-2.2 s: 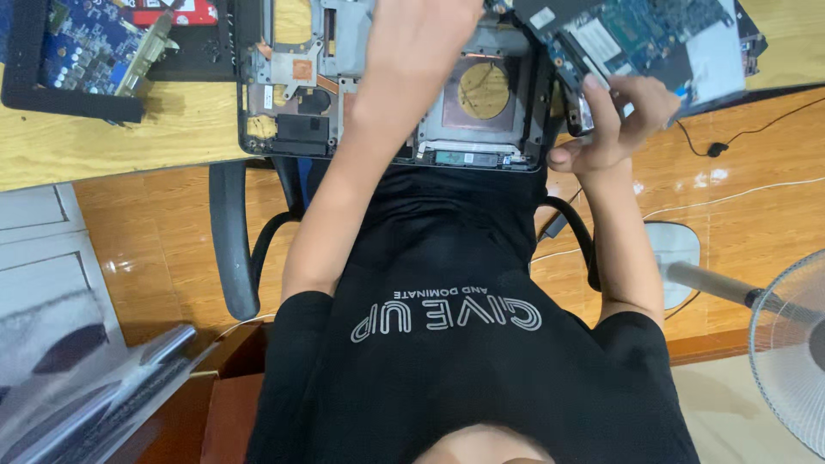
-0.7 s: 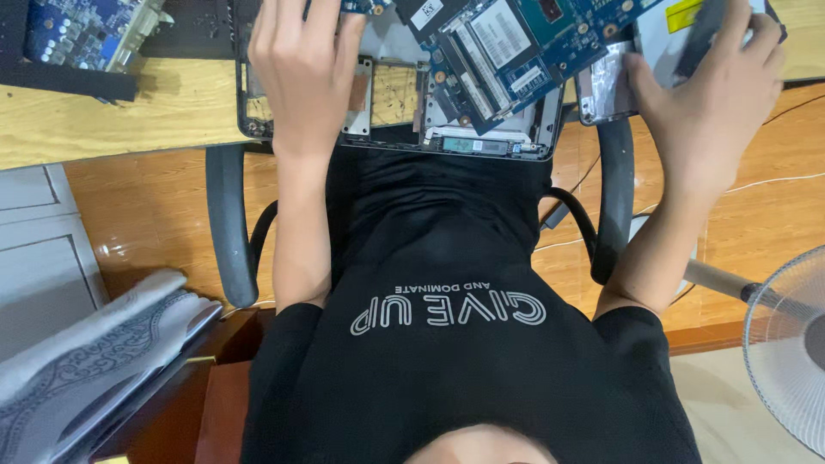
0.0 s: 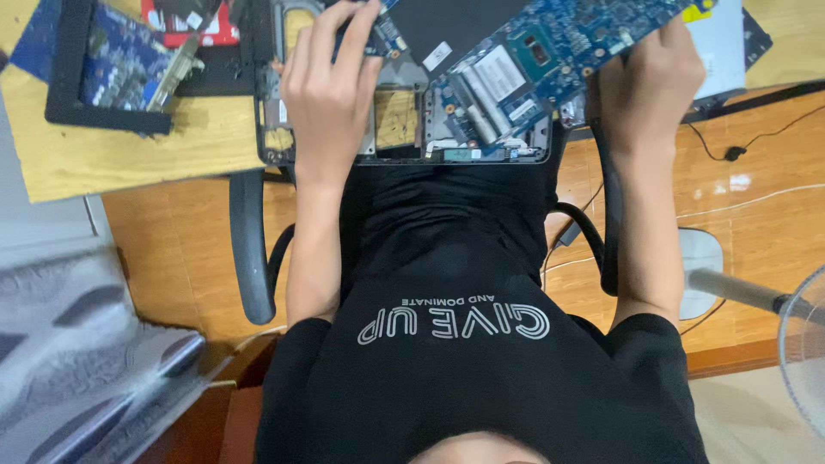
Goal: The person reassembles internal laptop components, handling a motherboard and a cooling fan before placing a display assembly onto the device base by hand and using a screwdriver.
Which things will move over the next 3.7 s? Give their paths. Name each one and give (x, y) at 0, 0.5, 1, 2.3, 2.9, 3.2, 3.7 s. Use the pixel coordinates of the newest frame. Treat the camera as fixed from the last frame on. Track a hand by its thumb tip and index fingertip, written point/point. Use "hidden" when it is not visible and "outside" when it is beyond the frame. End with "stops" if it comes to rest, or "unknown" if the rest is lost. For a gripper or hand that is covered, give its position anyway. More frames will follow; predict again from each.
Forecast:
blue laptop motherboard: (509, 52) (525, 26) (525, 23) (462, 47) (443, 76) (429, 73) (425, 33)
silver optical drive with yellow label: (709, 45) (717, 39) outside outside stops
left hand: (373, 53)/(371, 3) (372, 55)/(374, 8) (375, 51)/(372, 3) (356, 111)/(326, 59) (353, 87)/(361, 67) (345, 79)/(350, 53) (343, 66)/(332, 17)
right hand: (629, 69)/(631, 48) (609, 77)/outside (571, 55)/(635, 24) (505, 95)/(575, 22) (497, 84)/(540, 5) (482, 89)/(510, 14) (496, 112)/outside

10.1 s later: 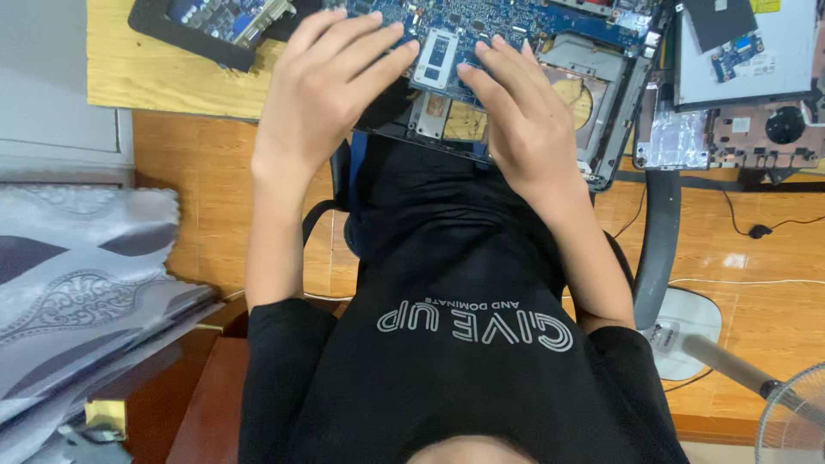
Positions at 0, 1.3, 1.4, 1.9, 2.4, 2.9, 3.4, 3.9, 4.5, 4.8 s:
blue laptop motherboard: (477, 32) (484, 24) (485, 30) (488, 37) (476, 54) (471, 66) (474, 77) stops
black laptop base chassis: (470, 110) (470, 110) (470, 110) (470, 110) (470, 110) (470, 110) (470, 110) (470, 110) (470, 110) (515, 102)
right hand: (499, 94)/(471, 62) (527, 93)/(581, 20) (529, 93)/(580, 21) (531, 88)/(585, 18) (530, 93)/(577, 19) (534, 91)/(575, 32) (535, 92)/(564, 36) (531, 92)/(557, 39) (530, 91)/(548, 39) (528, 85)/(548, 36)

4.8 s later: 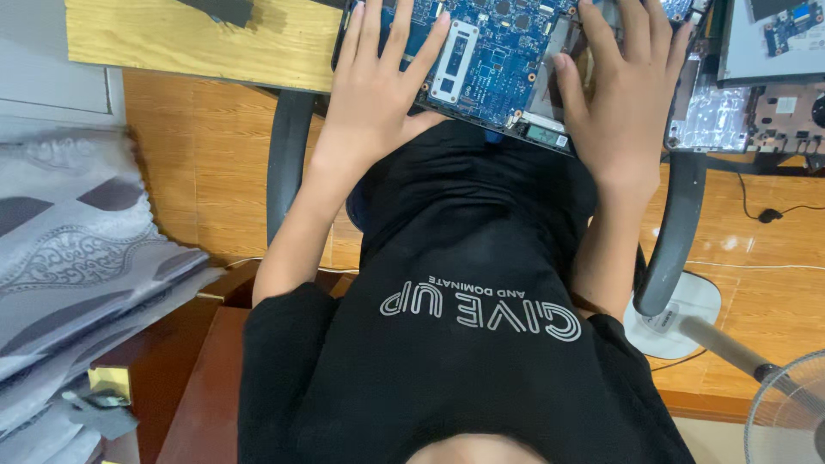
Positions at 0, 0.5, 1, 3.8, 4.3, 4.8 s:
blue laptop motherboard: (496, 45) (501, 42) (500, 59) (489, 98) stops
black laptop base chassis: (541, 77) (554, 65) (569, 71) (562, 77) stops
left hand: (437, 114)/(441, 23) (454, 113)/(490, 86) (447, 127)/(494, 105) unknown
right hand: (555, 59)/(583, 5) (562, 70)/(584, 19) (586, 69)/(597, 26) unknown

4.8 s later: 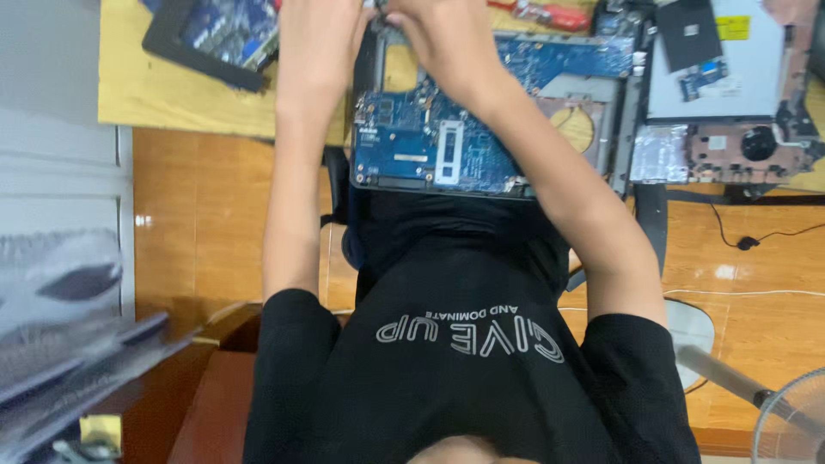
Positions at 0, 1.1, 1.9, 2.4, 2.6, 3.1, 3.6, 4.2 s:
left hand: (368, 12)/(360, 1) (388, 23)/outside (341, 141)/(274, 71) (320, 177)/(245, 117) (308, 113)/(216, 33) unknown
right hand: (399, 18)/(396, 10) (403, 18)/outside (397, 22)/outside (390, 21)/outside (385, 20)/outside (387, 11)/outside (388, 22)/outside outside

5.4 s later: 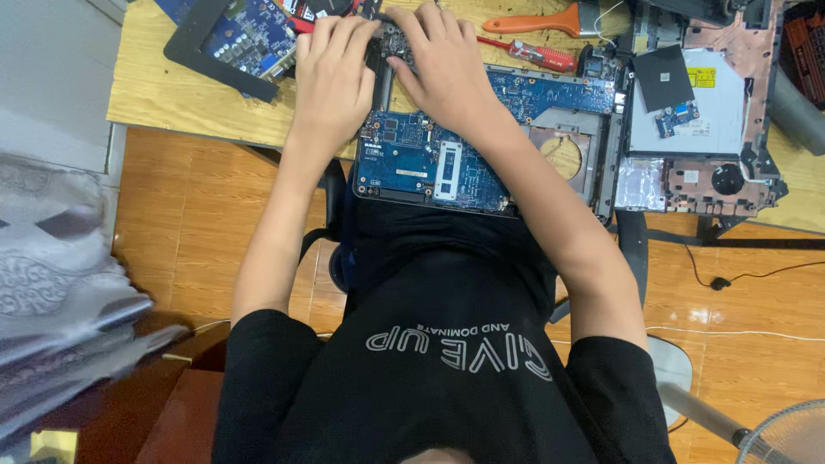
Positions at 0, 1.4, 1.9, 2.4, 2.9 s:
left hand: (364, 65)/(371, 28) (358, 78)/(376, 45) (366, 79)/(384, 48) (370, 78)/(388, 53) (374, 77)/(390, 53)
right hand: (394, 60)/(389, 15) (406, 48)/(413, 39) (411, 48)/(417, 38) (414, 66)/(416, 58) (426, 67)/(425, 63)

